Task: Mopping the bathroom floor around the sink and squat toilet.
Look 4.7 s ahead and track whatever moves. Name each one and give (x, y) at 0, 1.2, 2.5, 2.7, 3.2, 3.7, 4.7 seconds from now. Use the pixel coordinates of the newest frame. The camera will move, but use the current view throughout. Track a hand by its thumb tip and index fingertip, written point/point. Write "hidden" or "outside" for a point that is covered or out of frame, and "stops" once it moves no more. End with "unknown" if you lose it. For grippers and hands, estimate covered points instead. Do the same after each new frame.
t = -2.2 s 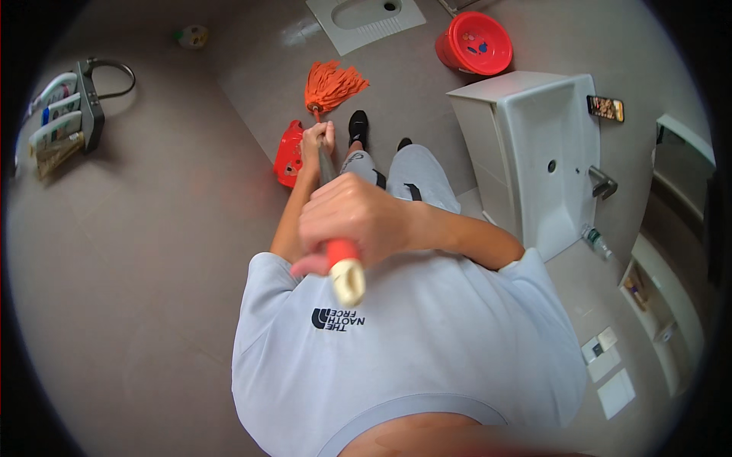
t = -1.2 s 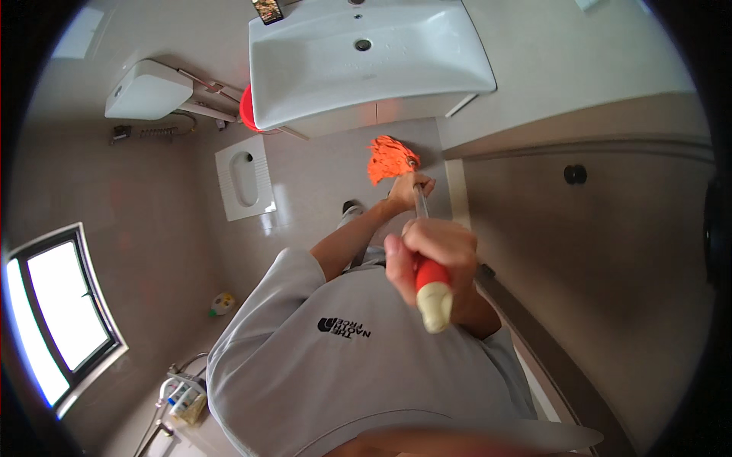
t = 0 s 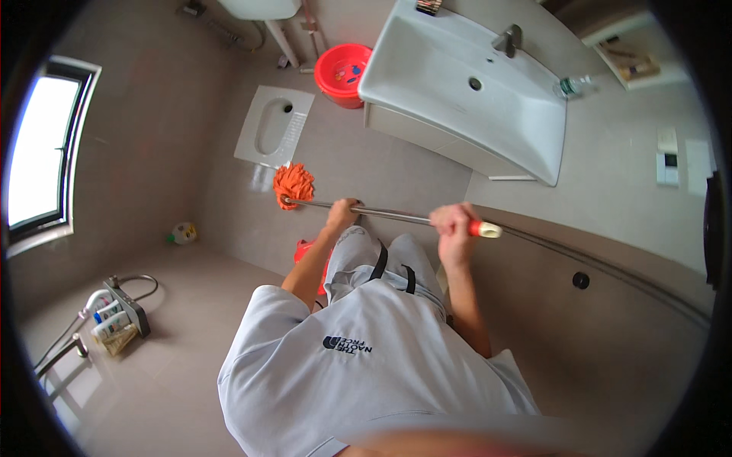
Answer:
orange string mop with metal handle: (361, 210) (432, 241) (437, 250) (478, 285) (465, 269) (347, 205) (463, 290)
left hand: (360, 205)/(355, 207) (448, 267)/(448, 262) (448, 268)/(453, 261) (469, 304)/(468, 297) (468, 295)/(466, 287) (356, 202)/(353, 200) (459, 309)/(458, 302)
right hand: (457, 205)/(458, 225) (537, 340)/(530, 335) (542, 335)/(537, 336) (535, 384)/(530, 383) (546, 367)/(543, 363) (416, 230)/(410, 230) (547, 396)/(546, 390)

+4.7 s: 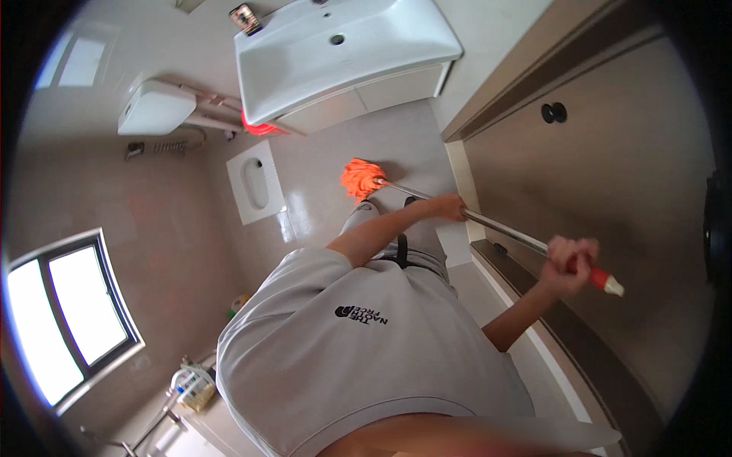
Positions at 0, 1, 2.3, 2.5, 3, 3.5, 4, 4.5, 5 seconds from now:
orange string mop with metal handle: (428, 198) (285, 230) (494, 168) (473, 168) (379, 180) (301, 223) (399, 183) (479, 171) (367, 188)
left hand: (464, 219)/(461, 214) (302, 223)/(303, 223) (485, 179)/(485, 173) (497, 195)/(494, 189) (397, 182)/(395, 182) (321, 217)/(320, 218) (403, 185)/(400, 185) (506, 199)/(503, 194) (408, 190)/(408, 189)
right hand: (586, 256)/(579, 249) (284, 220)/(286, 224) (542, 174)/(540, 179) (590, 201)/(582, 203) (436, 137)/(433, 146) (286, 183)/(288, 188) (476, 137)/(477, 147) (595, 246)/(589, 247) (482, 172)/(476, 176)

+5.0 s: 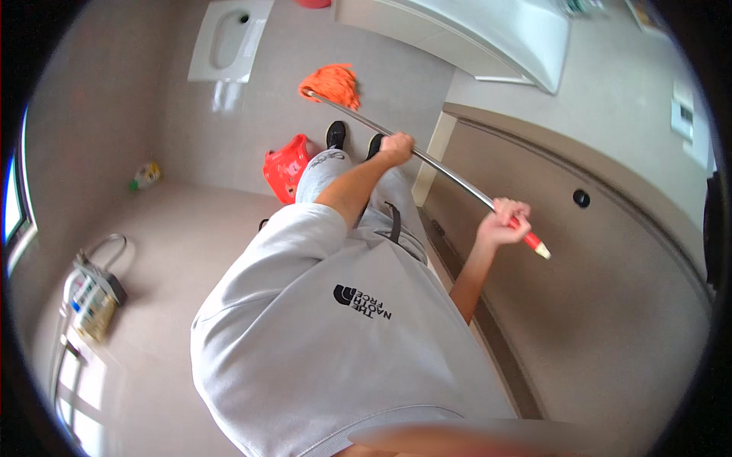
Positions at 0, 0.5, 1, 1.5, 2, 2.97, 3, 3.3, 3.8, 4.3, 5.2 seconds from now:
orange string mop with metal handle: (383, 130) (290, 154) (444, 188) (487, 220) (402, 166) (450, 176) (461, 184) (498, 215) (457, 180) (327, 145) (442, 172)
left hand: (408, 151)/(407, 149) (293, 141)/(292, 139) (421, 174)/(424, 170) (473, 241)/(470, 235) (397, 164)/(396, 161) (430, 166)/(428, 161) (446, 174)/(443, 168) (483, 236)/(482, 228) (461, 203)/(460, 197) (330, 136)/(331, 131) (417, 158)/(415, 154)
right hand: (524, 214)/(517, 213) (355, 170)/(353, 176) (537, 258)/(527, 259) (542, 334)/(538, 332) (509, 222)/(496, 214) (549, 234)/(541, 240) (559, 245)/(551, 250) (559, 326)/(552, 324) (557, 282)/(551, 278) (424, 142)/(410, 143) (537, 232)/(531, 235)

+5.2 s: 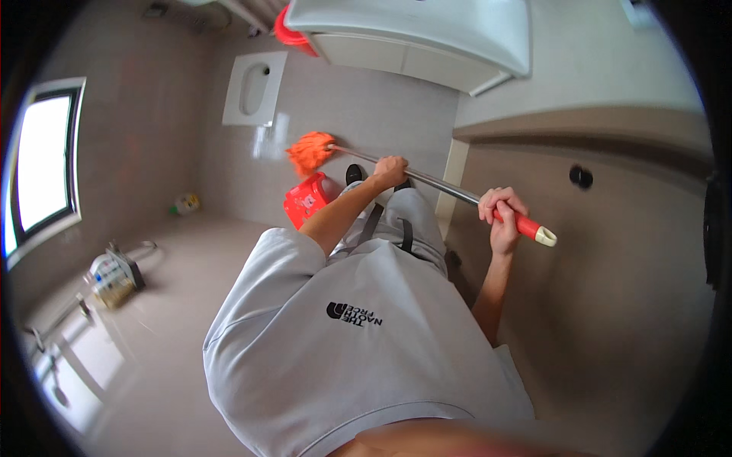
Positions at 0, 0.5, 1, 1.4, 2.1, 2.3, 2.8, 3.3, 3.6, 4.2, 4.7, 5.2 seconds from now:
orange string mop with metal handle: (409, 173) (512, 206) (418, 175) (289, 164) (316, 155) (397, 171) (483, 209) (355, 159) (231, 161) (287, 149) (385, 145) (401, 149)
left hand: (404, 173)/(402, 170) (501, 233)/(503, 229) (443, 199)/(443, 196) (303, 167)/(301, 165) (330, 170)/(317, 142) (400, 184)/(404, 163) (482, 241)/(489, 231) (362, 165)/(363, 159) (266, 183)/(260, 182) (304, 192)/(307, 194) (291, 188)/(291, 192) (290, 205)/(289, 206)
right hand: (501, 203)/(494, 208) (576, 310)/(568, 307) (549, 241)/(540, 236) (330, 148)/(324, 152) (436, 137)/(433, 125) (531, 213)/(537, 208) (559, 318)/(566, 316) (452, 171)/(438, 171) (271, 161)/(266, 159) (405, 157)/(399, 149) (513, 181)/(522, 177) (545, 142)/(538, 143)

